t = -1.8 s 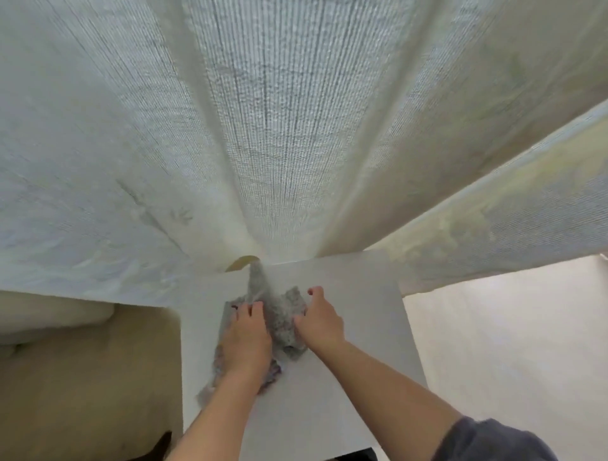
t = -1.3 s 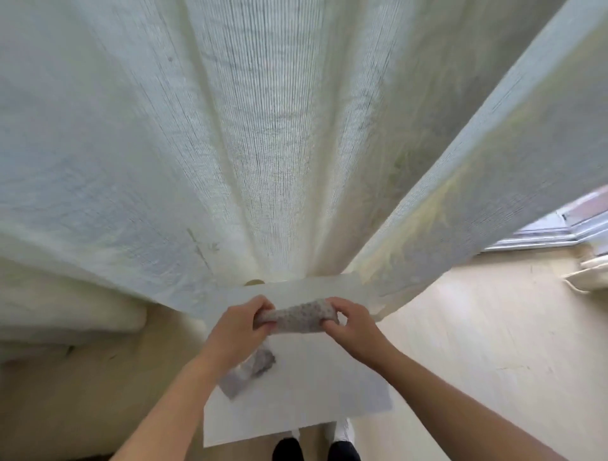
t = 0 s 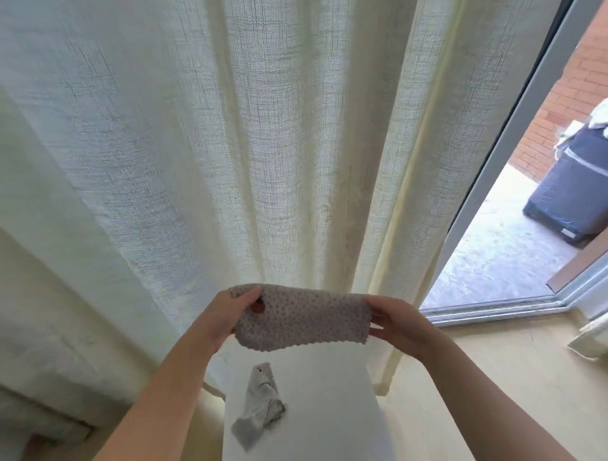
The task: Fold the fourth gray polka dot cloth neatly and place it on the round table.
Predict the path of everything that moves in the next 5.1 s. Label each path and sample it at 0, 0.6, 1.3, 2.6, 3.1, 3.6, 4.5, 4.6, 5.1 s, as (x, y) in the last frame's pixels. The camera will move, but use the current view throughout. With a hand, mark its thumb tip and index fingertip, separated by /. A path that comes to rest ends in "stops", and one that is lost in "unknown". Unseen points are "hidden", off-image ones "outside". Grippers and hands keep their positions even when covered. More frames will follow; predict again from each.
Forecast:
gray polka dot cloth: (302, 317) (294, 315) (315, 307) (318, 291) (316, 313) (355, 291) outside outside outside
left hand: (261, 289)/(269, 292) (246, 293)/(233, 266) (311, 302)/(308, 282) (307, 218)/(306, 223) (303, 273)/(305, 278) (330, 288)/(324, 259) outside outside outside
right hand: (365, 299)/(351, 303) (348, 309)/(339, 294) (318, 259)/(312, 258) (332, 250)/(323, 251) (325, 291)/(318, 293) (368, 297)/(375, 262) outside outside outside

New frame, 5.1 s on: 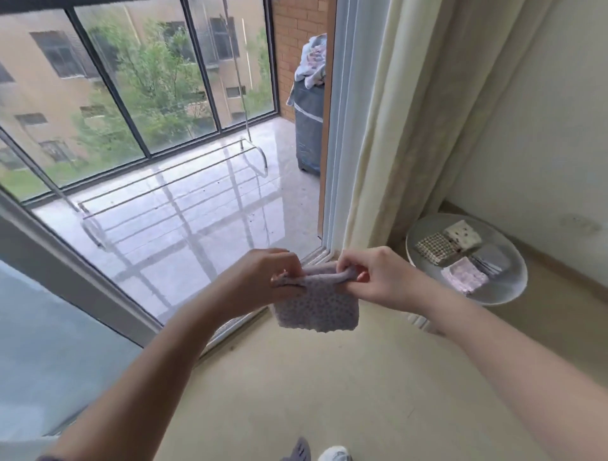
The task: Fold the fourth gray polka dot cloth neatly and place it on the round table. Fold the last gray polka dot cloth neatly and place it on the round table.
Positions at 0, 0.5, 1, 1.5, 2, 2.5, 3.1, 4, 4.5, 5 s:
gray polka dot cloth: (317, 301) (507, 227) (576, 186) (549, 193) (521, 243) (507, 249) (534, 234) hidden hidden hidden
left hand: (301, 290)/(295, 283) (488, 230)/(459, 228) (549, 193)/(537, 186) (523, 190)/(522, 194) (499, 247)/(503, 252) (491, 254)/(488, 255) (527, 249)/(528, 252) outside outside outside
right hand: (341, 285)/(344, 281) (501, 231)/(514, 222) (555, 189)/(563, 181) (536, 192)/(529, 198) (510, 242)/(520, 245) (507, 250)/(503, 252) (524, 242)/(516, 247) (259, 431)/(252, 438) outside outside

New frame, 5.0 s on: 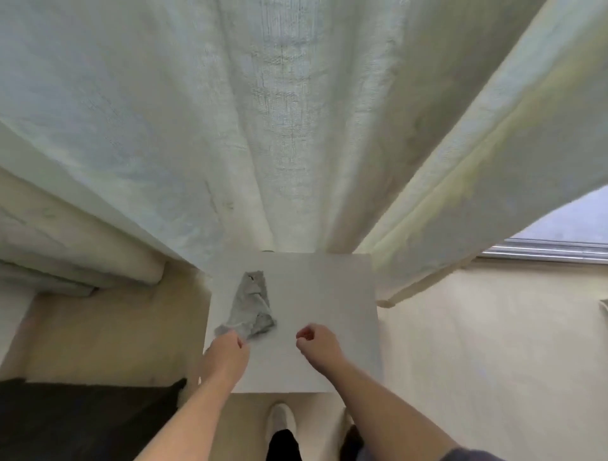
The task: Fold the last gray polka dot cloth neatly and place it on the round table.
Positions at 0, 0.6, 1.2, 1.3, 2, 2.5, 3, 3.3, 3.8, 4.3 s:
gray polka dot cloth: (249, 308) (251, 309) (297, 351) (299, 359) (307, 349) (319, 355) (322, 336) (390, 355) (328, 346) (273, 353)
left hand: (239, 341)/(241, 350) (226, 319)/(227, 327) (262, 327)/(270, 329) (266, 318)/(278, 328) (236, 307)/(263, 307) (236, 332)/(240, 321) (218, 318)/(217, 321) (374, 351)/(370, 284) (333, 287)/(331, 310) (320, 281)/(317, 298)
right hand: (301, 344)/(295, 340) (275, 317)/(274, 320) (356, 292)/(336, 311) (411, 277)/(347, 297) (392, 349)/(361, 325) (405, 347)/(376, 337) (427, 329)/(433, 336) (411, 306)/(433, 331) (419, 357)/(422, 354) outside/(279, 358)

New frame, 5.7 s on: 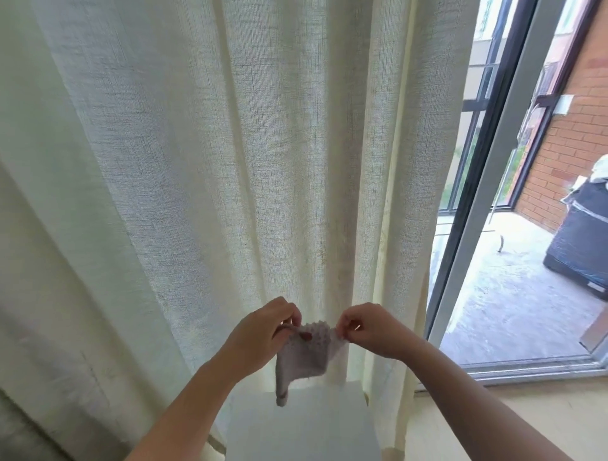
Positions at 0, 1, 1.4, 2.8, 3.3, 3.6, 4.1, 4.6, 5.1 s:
gray polka dot cloth: (306, 354) (300, 368) (299, 332) (286, 362) (307, 366) (325, 345) (482, 357) outside outside
left hand: (290, 325)/(298, 329) (298, 340)/(276, 340) (268, 311)/(259, 309) (271, 310)/(286, 326) (291, 342)/(295, 340) (312, 328)/(313, 306) (470, 353)/(461, 325) outside outside
right hand: (346, 332)/(336, 339) (322, 338)/(323, 339) (322, 299)/(325, 298) (301, 323)/(291, 323) (323, 345)/(313, 348) (349, 341)/(346, 323) (492, 337)/(496, 344) outside outside

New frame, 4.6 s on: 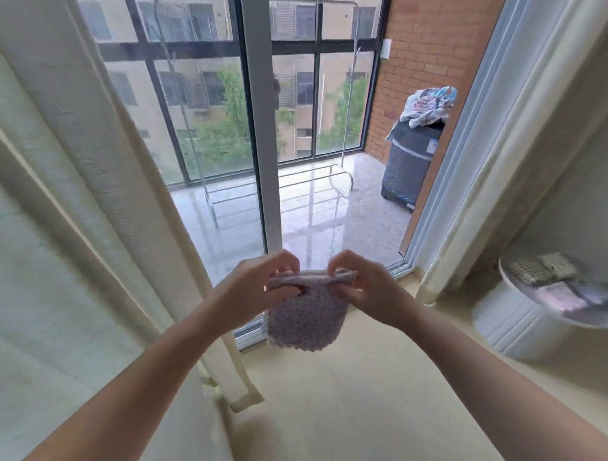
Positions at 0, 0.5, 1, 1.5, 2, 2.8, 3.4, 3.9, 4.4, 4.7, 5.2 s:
gray polka dot cloth: (306, 311) (393, 246) (512, 214) outside outside (596, 292) (590, 293) (582, 295) stops
brown checkered cloth stack: (530, 271) (530, 271) (530, 271) (530, 271) (530, 271) (530, 271) (530, 271) (530, 271) (531, 274) (534, 276) (544, 273)
left hand: (300, 291)/(297, 274) (399, 226)/(384, 222) (510, 197)/(502, 203) (607, 216)/(603, 225) outside (574, 283)/(573, 286) (588, 309)/(552, 294) (589, 303)/(555, 293) (532, 265)/(515, 259) (535, 268)/(520, 264) (563, 277)/(538, 265)
right hand: (328, 286)/(329, 275) (421, 235)/(428, 234) (535, 197)/(527, 199) outside outside (596, 281)/(606, 284) (600, 302)/(580, 279) (593, 308)/(571, 284) (550, 266)/(543, 258) (546, 267)/(539, 259) (567, 270)/(554, 256)

